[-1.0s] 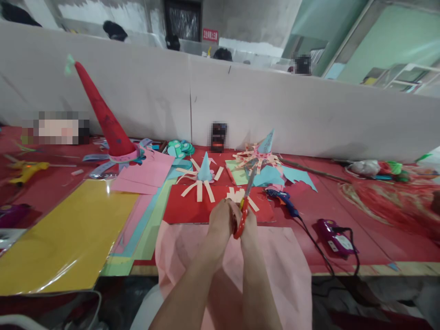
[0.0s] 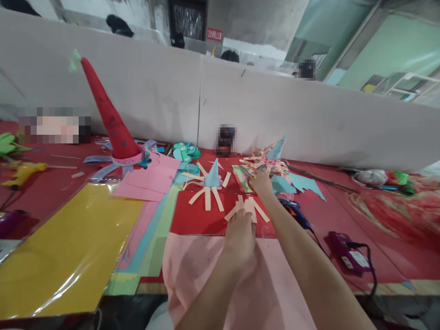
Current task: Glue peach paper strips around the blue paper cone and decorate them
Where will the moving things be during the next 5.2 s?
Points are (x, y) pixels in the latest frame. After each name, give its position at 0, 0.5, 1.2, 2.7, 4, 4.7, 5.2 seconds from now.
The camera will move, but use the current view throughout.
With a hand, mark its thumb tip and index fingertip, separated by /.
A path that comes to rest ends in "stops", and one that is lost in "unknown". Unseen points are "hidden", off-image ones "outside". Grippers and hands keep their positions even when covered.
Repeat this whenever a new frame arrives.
blue paper cone with peach strips: (214, 176) (214, 176) (214, 176) (214, 176) (216, 175) (211, 175) (224, 185)
left hand: (249, 225)/(254, 220) (248, 224)/(252, 224) (227, 195)/(230, 195) (210, 187)/(210, 178) (217, 195)/(220, 195) (213, 187)/(215, 186) (215, 189)/(222, 200)
right hand: (248, 174)/(250, 172) (238, 187)/(236, 190) (242, 188)/(241, 190) (247, 187)/(245, 194) (240, 196)/(237, 196) stops

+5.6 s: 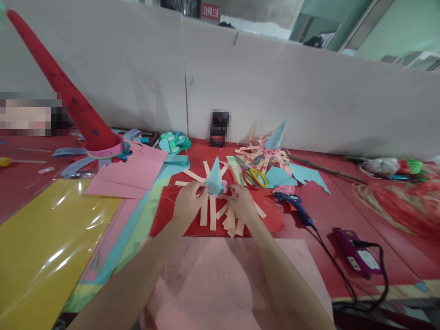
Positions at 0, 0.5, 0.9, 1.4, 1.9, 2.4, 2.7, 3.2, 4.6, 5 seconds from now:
pile of peach paper strips: (236, 217) (236, 217) (236, 217) (236, 217) (236, 217) (236, 221) (240, 231) (251, 234) stops
blue hot glue gun: (294, 204) (294, 204) (294, 204) (294, 204) (294, 204) (294, 204) (294, 204) (294, 204) (251, 179) (240, 187)
left hand: (205, 188)/(206, 191) (195, 186)/(200, 185) (173, 176)/(175, 171) (203, 189)/(198, 173) (212, 193)/(204, 171) (209, 193)/(205, 172) (209, 192)/(205, 172) (209, 192)/(206, 172) (194, 180)/(197, 176) (211, 190)/(209, 174)
right hand: (227, 195)/(225, 189) (226, 195)/(225, 191) (228, 194)/(225, 192) (227, 196)/(224, 193) (222, 199)/(221, 196) (228, 204)/(226, 203) (237, 213)/(231, 210) (268, 202)/(271, 208) (247, 187)/(257, 181) (241, 196)/(246, 186)

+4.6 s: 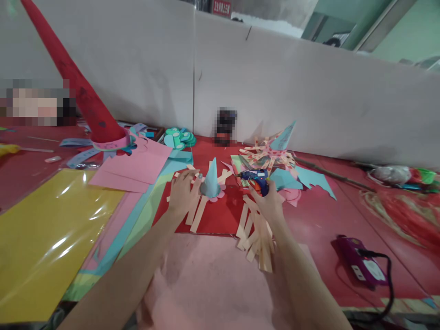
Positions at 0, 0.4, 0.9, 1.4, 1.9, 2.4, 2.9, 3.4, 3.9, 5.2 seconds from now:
blue hot glue gun: (256, 180) (244, 186) (239, 189) (238, 189) (239, 189) (238, 188) (239, 188) (242, 186) hidden (271, 188)
left hand: (197, 177)/(201, 173) (213, 189)/(213, 172) (212, 187)/(212, 176) stops
right hand: (251, 187)/(261, 181) (244, 196)/(249, 186) (243, 197)/(247, 190) (245, 197)/(245, 191) (245, 196)/(245, 191) (246, 196)/(245, 191) (245, 196)/(247, 190) (245, 193)/(250, 187) unknown

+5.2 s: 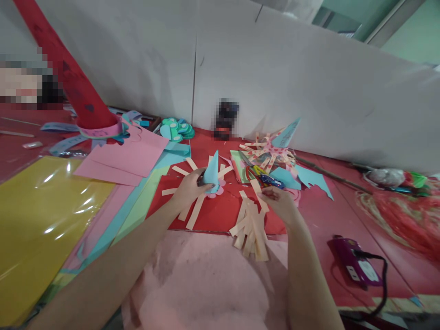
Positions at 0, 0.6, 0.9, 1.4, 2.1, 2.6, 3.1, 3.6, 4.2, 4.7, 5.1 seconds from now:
peach paper strip: (259, 194) (231, 200) (218, 209) (217, 212) stops
right hand: (257, 192)/(260, 193) (233, 195)/(233, 199) (218, 202)/(221, 208) (218, 205)/(221, 210) (215, 204)/(222, 207) (218, 201)/(222, 207) (220, 197)/(218, 199) (219, 197)/(213, 200) (223, 194)/(218, 196) (218, 197)/(213, 200) (217, 198)/(212, 201)

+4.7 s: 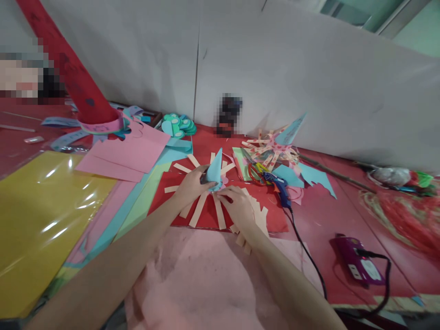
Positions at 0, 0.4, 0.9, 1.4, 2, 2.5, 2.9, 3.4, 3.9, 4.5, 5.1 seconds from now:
peach paper strip: (219, 212) (219, 212) (219, 212) (219, 212) (219, 211) (220, 211) (219, 212) (220, 212) (219, 211) (207, 213) (202, 212)
right hand: (220, 194)/(215, 197) (219, 195)/(214, 198) (218, 192)/(220, 194) (218, 192)/(220, 197) (220, 195)/(213, 197) (220, 195)/(212, 197) (220, 195)/(212, 198) (220, 195)/(211, 198) (237, 186)/(232, 184) (246, 183)/(243, 183) (252, 178)/(256, 189)

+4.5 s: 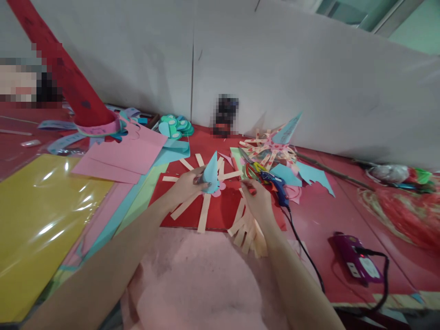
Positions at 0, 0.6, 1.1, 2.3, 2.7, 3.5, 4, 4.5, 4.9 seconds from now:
peach paper strip: (204, 214) (199, 213) (195, 210) stops
peach paper strip: hidden hidden hidden (258, 219) (257, 217) (224, 213) stops
left hand: (211, 183)/(212, 168) (212, 185)/(212, 162) (209, 185)/(210, 160) (197, 162)/(201, 160) (198, 163)/(201, 160) (201, 166)/(205, 161) (213, 181)/(210, 166) stops
right hand: (243, 183)/(240, 183) (248, 178)/(253, 188) (259, 180)/(263, 175) (252, 204)/(251, 202) (249, 198)/(249, 197) (225, 189)/(225, 187) (271, 180)/(272, 184) (250, 217)/(247, 213) (248, 214)/(248, 213)

